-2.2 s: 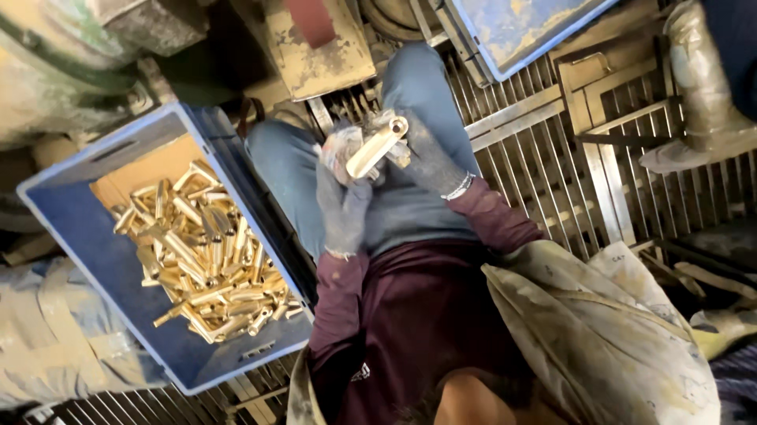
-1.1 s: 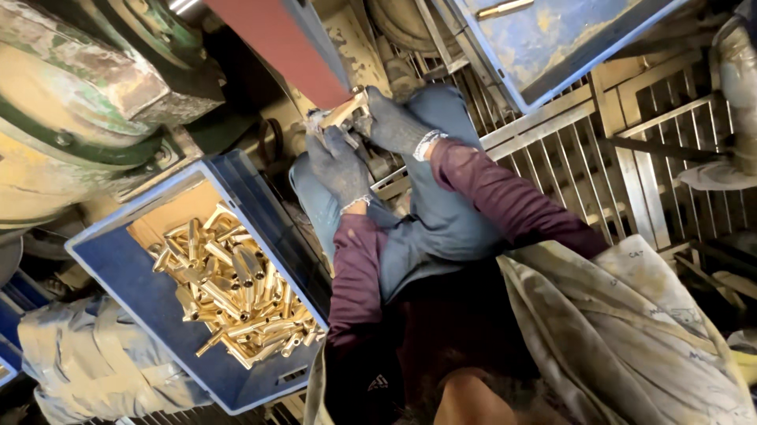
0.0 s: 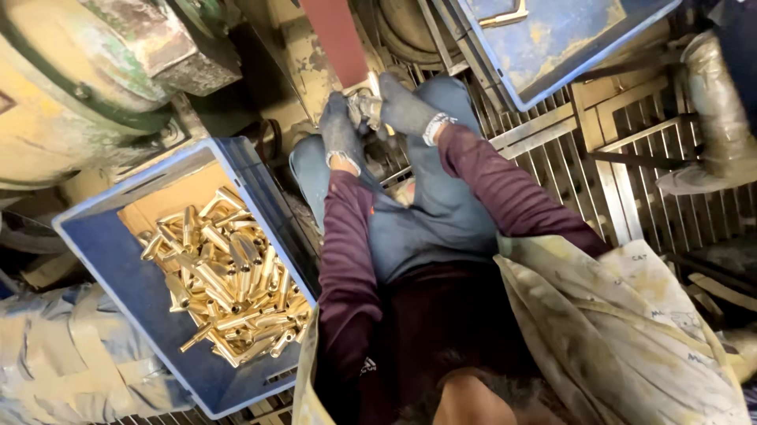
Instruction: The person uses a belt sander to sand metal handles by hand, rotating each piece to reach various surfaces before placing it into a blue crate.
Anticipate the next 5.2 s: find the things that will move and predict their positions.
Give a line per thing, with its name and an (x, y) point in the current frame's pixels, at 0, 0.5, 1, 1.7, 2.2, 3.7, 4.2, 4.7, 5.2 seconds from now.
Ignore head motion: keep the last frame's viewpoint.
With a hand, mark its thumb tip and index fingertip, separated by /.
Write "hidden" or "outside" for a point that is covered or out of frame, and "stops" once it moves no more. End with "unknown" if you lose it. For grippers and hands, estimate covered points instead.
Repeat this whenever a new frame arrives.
brass lever handle: (361, 87) (386, 167) (398, 166) (366, 91) (370, 82) (367, 80) (368, 98) (414, 180) (413, 174)
dirty white rag: (352, 106) (353, 159) (368, 154) (360, 113) (362, 105) (357, 100) (362, 118) (387, 160) (385, 154)
left hand: (335, 94)/(350, 97) (358, 179)/(363, 150) (370, 167)/(368, 146) (347, 101)/(353, 97) (348, 91)/(353, 88) (345, 87)/(354, 90) (345, 102)/(357, 106) (391, 172)/(388, 151) (389, 168)/(381, 146)
right hand: (360, 100)/(368, 98) (399, 187)/(398, 165) (412, 173)/(412, 147) (376, 105)/(375, 87) (375, 97)/(373, 84) (368, 96)/(360, 91) (370, 112)/(367, 108) (421, 195)/(416, 184) (421, 200)/(422, 178)

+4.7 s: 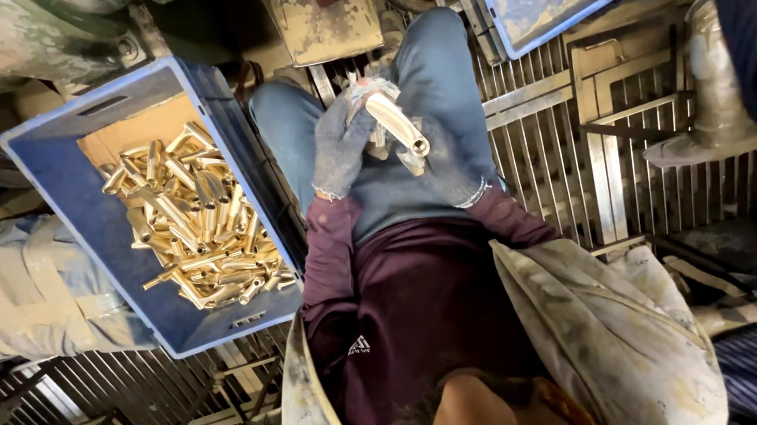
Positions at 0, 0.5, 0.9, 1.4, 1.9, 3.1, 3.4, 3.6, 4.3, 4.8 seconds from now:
brass lever handle: (396, 123) (397, 117) (376, 91) (269, 171) (179, 280) hidden hidden hidden hidden hidden
brass lever handle: outside outside outside outside outside outside outside outside outside (614, 6)
dirty white rag: (368, 94) (367, 88) (347, 101) (230, 163) hidden (361, 104) (363, 105) (367, 104) (374, 100) (365, 107)
left hand: (371, 107)/(371, 85) (369, 104)/(364, 79) (354, 105)/(353, 94) (235, 168)/(246, 162) (185, 274)/(200, 275) (356, 109)/(364, 100) (364, 107)/(361, 83) (370, 111)/(364, 88) (377, 98)/(377, 89) (364, 107)/(369, 96)
right hand: (404, 142)/(400, 130) (403, 148)/(406, 123) (383, 126)/(389, 103) (339, 165)/(323, 154) (372, 156)/(359, 148) (514, 84)/(511, 71) (538, 63)/(539, 45) outside outside outside

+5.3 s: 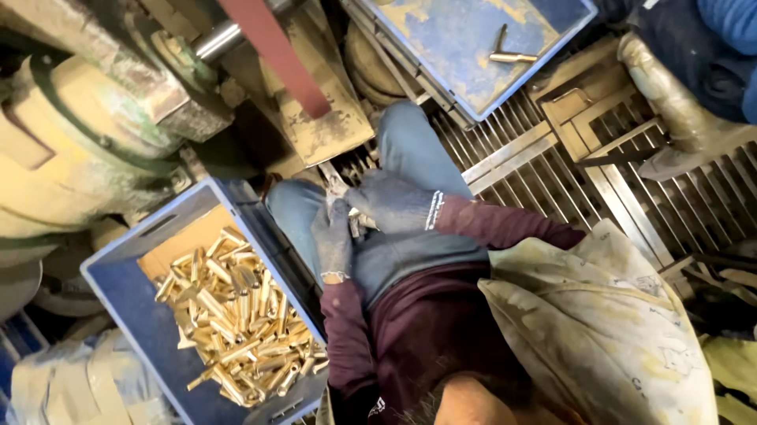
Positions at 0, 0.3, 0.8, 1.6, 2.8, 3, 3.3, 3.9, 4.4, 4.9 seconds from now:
brass lever handle: (358, 214) (342, 210) (379, 191) (341, 140) (335, 139) (360, 172) (364, 188) (376, 156) (356, 192) (348, 145)
dirty white rag: (338, 192) (321, 214) (344, 195) (330, 153) (330, 160) (334, 175) (342, 201) (365, 191) (329, 186) (322, 155)
left hand: (335, 200)/(342, 198) (317, 210)/(328, 207) (347, 195)/(345, 187) (309, 133)/(323, 137) (307, 137)/(323, 143) (328, 174)/(343, 172) (330, 200)/(347, 192) (349, 190)/(361, 189) (318, 196)/(330, 186) (337, 164)/(321, 152)
right hand: (365, 211)/(347, 191) (357, 207)/(343, 180) (384, 187)/(376, 165) (361, 126)/(355, 128) (346, 151)/(340, 143) (367, 153)/(354, 154) (374, 169)/(354, 155) (379, 178)/(372, 161) (369, 196)/(362, 174) (360, 151)/(353, 129)

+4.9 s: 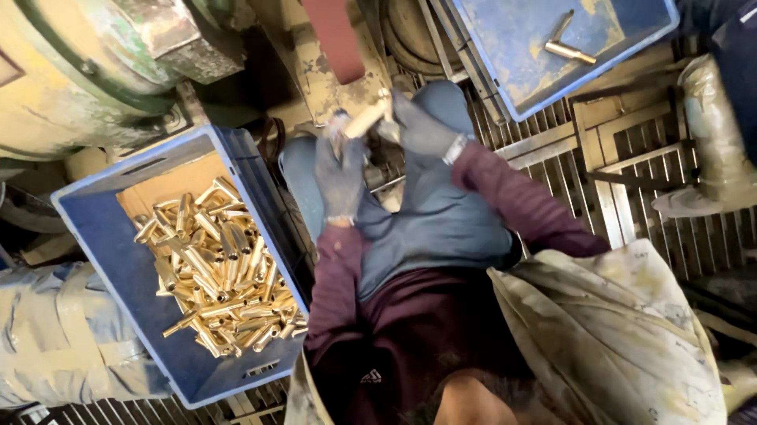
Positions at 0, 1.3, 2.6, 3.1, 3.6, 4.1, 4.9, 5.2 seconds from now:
brass lever handle: (368, 117) (358, 81) (397, 146) (374, 85) (369, 83) (373, 78) stops
dirty white rag: (338, 125) (347, 104) (368, 137) (361, 111) (363, 108) (363, 103) stops
left hand: (354, 139)/(338, 121) (329, 88)/(338, 90) (370, 150)/(372, 130) (351, 98)/(356, 88) (350, 95)/(354, 89) (351, 87)/(356, 80) (350, 89)/(356, 86) (350, 82)/(358, 83)
right hand: (379, 124)/(376, 97) (367, 103)/(362, 80) (408, 158)/(409, 136) (388, 105)/(384, 72) (381, 97)/(380, 84) (383, 100)/(378, 78) (370, 92)/(364, 75) (374, 87)/(369, 74)

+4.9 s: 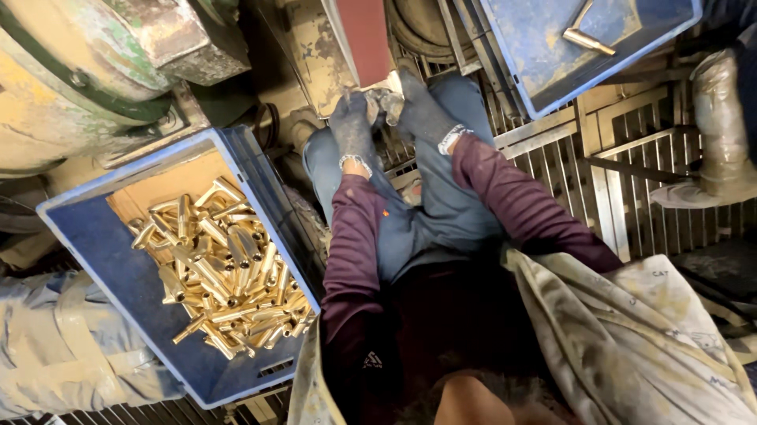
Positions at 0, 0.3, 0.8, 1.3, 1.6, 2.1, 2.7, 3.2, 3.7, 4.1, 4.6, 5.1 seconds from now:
brass lever handle: (381, 85) (383, 81) (385, 77) (380, 75) (387, 105) (444, 193) (428, 182) (355, 216) (234, 309) (216, 334) hidden hidden
brass lever handle: hidden hidden hidden hidden hidden hidden hidden (545, 134) (545, 134) (545, 134) (545, 134) (572, 62)
dirty white rag: (371, 107) (372, 102) (369, 98) (366, 95) (368, 126) (418, 168) (394, 171) (344, 211) (355, 196) (363, 185) (372, 172) (423, 167)
left hand: (358, 93)/(364, 89) (358, 86)/(366, 86) (356, 85)/(363, 85) (354, 84)/(362, 84) (358, 108)/(370, 108) (425, 187)/(417, 161) (400, 186)/(396, 160) (359, 224)/(338, 202) (256, 308)/(248, 312) (231, 339)/(230, 346) (376, 193)/(361, 179) (425, 170)/(426, 153)
right hand: (383, 100)/(376, 82) (386, 94)/(380, 79) (384, 87)/(379, 74) (372, 88)/(369, 87) (393, 129)/(385, 120) (444, 217)/(453, 192) (438, 210)/(442, 188) (407, 241)/(393, 225) (429, 216)/(419, 203) (422, 216)/(410, 205) (432, 192)/(424, 176) (562, 114)/(563, 102)

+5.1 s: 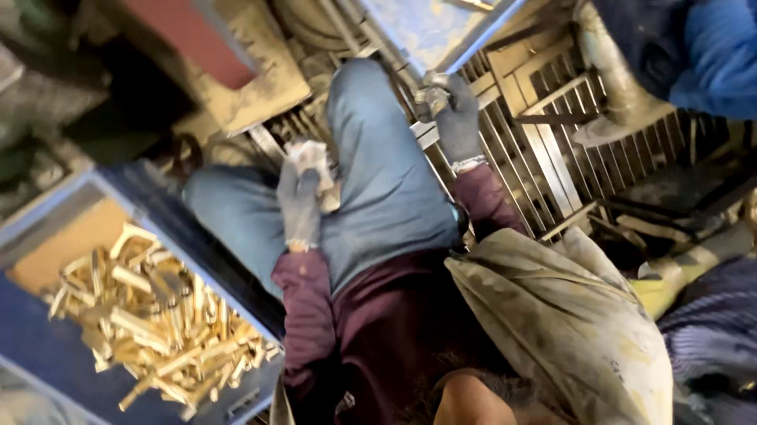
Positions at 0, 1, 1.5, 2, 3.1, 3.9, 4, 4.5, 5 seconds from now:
brass lever handle: (406, 36) outside (418, 102) (287, 242) (221, 107) (223, 113) (226, 123) (280, 231) (292, 215)
dirty white rag: (309, 162) (346, 145) (326, 164) (264, 214) (239, 141) (234, 132) (238, 139) (268, 216) (277, 200)
left hand: (310, 165)/(310, 148) (353, 146)/(348, 140) (325, 161)/(333, 152) (257, 228)/(262, 204) (210, 120)/(226, 122) (201, 107)/(227, 113) (206, 123)/(231, 128) (258, 229)/(270, 207) (276, 209)/(286, 200)
right hand: (430, 90)/(429, 78) outside (432, 78)/(420, 56) (297, 190)/(276, 174) (264, 100)/(250, 105) (245, 104)/(247, 101) (249, 112)/(245, 114) (303, 188)/(278, 169) (307, 223)/(286, 181)

